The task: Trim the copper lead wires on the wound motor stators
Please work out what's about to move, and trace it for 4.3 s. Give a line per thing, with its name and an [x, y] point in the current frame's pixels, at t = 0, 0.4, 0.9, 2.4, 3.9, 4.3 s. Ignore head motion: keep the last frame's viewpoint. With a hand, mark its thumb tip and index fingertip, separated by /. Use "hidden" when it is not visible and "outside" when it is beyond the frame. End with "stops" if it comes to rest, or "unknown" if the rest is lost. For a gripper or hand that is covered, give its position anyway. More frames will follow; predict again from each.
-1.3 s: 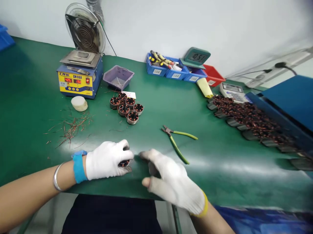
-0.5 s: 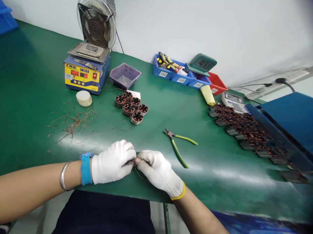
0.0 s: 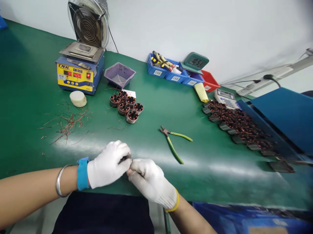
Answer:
copper-wound motor stator: [125, 160] [128, 157] [122, 158] [123, 171] [117, 158] [120, 158]
left hand: [128, 158]/[126, 163] [128, 158]/[127, 162] [118, 165]/[127, 151] [121, 187]/[124, 166] [113, 163]/[129, 137] [124, 144]/[124, 146]
right hand: [129, 172]/[135, 183] [157, 162]/[152, 143] [132, 164]/[126, 155] [133, 172]/[139, 181] [139, 142]/[139, 131] [134, 167]/[126, 145]

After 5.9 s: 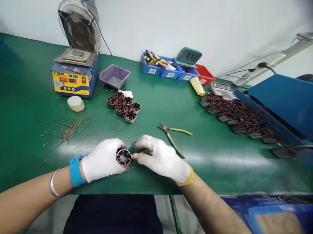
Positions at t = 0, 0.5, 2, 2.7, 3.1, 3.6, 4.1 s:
copper-wound motor stator: [124, 157] [124, 160] [131, 178] [126, 161] [122, 158] stops
left hand: [126, 164]/[123, 154] [128, 167]/[123, 160] [128, 195]/[130, 183] [124, 168]/[131, 160] [125, 166]/[123, 136] [119, 160]/[127, 129] [120, 159]/[127, 127]
right hand: [137, 155]/[135, 151] [137, 161]/[139, 153] [146, 172]/[146, 177] [137, 163]/[136, 167] [147, 160]/[142, 147] [137, 159]/[133, 151] [133, 158]/[131, 157]

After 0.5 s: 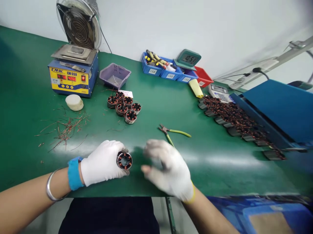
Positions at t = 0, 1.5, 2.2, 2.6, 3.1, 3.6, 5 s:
copper-wound motor stator: [124, 161] [132, 180] [126, 162] [122, 159] [121, 158] [121, 158] [124, 159]
left hand: [128, 169]/[124, 161] [130, 200]/[131, 187] [124, 170]/[132, 162] [126, 168]/[124, 137] [120, 162]/[127, 130] [120, 161]/[128, 128] [125, 166]/[128, 139]
right hand: [138, 163]/[141, 155] [147, 175]/[147, 180] [138, 165]/[137, 169] [148, 162]/[143, 149] [137, 161]/[133, 152] [134, 160]/[131, 158] [137, 161]/[135, 166]

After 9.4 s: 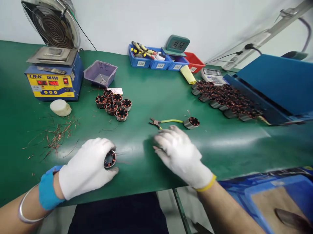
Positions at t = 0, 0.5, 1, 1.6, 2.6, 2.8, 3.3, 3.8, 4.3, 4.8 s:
copper-wound motor stator: [110, 159] [111, 152] [110, 151] [110, 150] [111, 156] [114, 154] [115, 154] [111, 157] [107, 159] [107, 157]
green-handled wire cutters: [162, 125] [155, 136] [163, 139] [142, 175] [138, 167] [138, 170] [139, 172] [144, 167] [140, 179] [135, 175]
left hand: [114, 165]/[116, 152] [118, 152]/[113, 150] [118, 150]/[114, 150] [117, 149]/[113, 149] [116, 153]/[114, 148] [117, 152]/[116, 154] [117, 152]/[117, 154] [112, 169]/[114, 169] [109, 161]/[108, 162] [113, 155]/[110, 162]
right hand: [155, 146]/[153, 139] [150, 159]/[158, 128] [171, 149]/[167, 133] [148, 198]/[128, 175] [138, 183]/[136, 175] [140, 188]/[135, 177] [141, 190]/[136, 179] [142, 182]/[140, 174] [145, 204]/[137, 189] [140, 199]/[130, 184]

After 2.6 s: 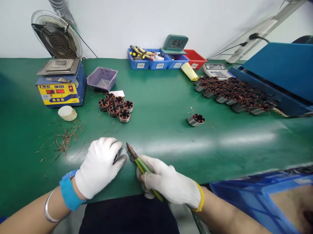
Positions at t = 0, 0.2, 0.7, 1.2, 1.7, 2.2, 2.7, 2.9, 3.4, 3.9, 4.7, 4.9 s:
copper-wound motor stator: [116, 157] [119, 155] [120, 155] [116, 158] [112, 160] [112, 158] [110, 167] [106, 169] [125, 174] [244, 127] stops
green-handled wire cutters: [142, 166] [142, 169] [143, 171] [148, 166] [145, 177] [139, 174] [138, 166] [132, 159] [136, 152] stops
left hand: [121, 153]/[119, 149] [121, 152]/[121, 155] [122, 152]/[122, 155] [117, 169]/[120, 169] [115, 162]/[114, 163] [118, 156]/[115, 162] [116, 152]/[116, 155] [104, 135]/[104, 132] [108, 132]/[106, 131] [117, 137]/[113, 135] [119, 140]/[117, 133] [120, 129]/[118, 118]
right hand: [143, 182]/[141, 175] [145, 187]/[141, 177] [147, 189]/[141, 178] [147, 181]/[145, 173] [151, 202]/[142, 188] [146, 198]/[135, 183] [142, 181]/[132, 169] [135, 169]/[131, 151] [128, 182]/[130, 172] [197, 145]/[209, 133] [159, 92]/[166, 88] [146, 105]/[147, 98]

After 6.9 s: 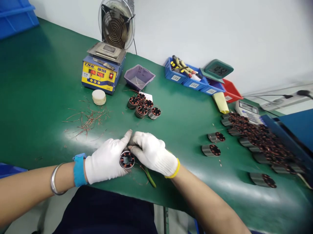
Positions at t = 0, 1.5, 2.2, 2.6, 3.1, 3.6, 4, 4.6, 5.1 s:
copper-wound motor stator: [127, 160] [127, 160] [132, 164] [134, 178] [128, 197] [117, 163] [117, 160] [118, 163] [118, 165]
left hand: [127, 161]/[131, 131] [134, 161]/[130, 135] [132, 178]/[139, 163] [131, 185]/[130, 161] [120, 211]/[124, 185] [112, 171]/[127, 155] [120, 167]/[123, 136] [119, 166]/[120, 158] [122, 168]/[118, 162]
right hand: [134, 147]/[132, 149] [139, 173]/[139, 164] [144, 177]/[144, 184] [149, 182]/[150, 189] [145, 190]/[144, 195] [154, 179]/[154, 165] [126, 167]/[124, 161] [136, 180]/[134, 179] [132, 167]/[131, 172]

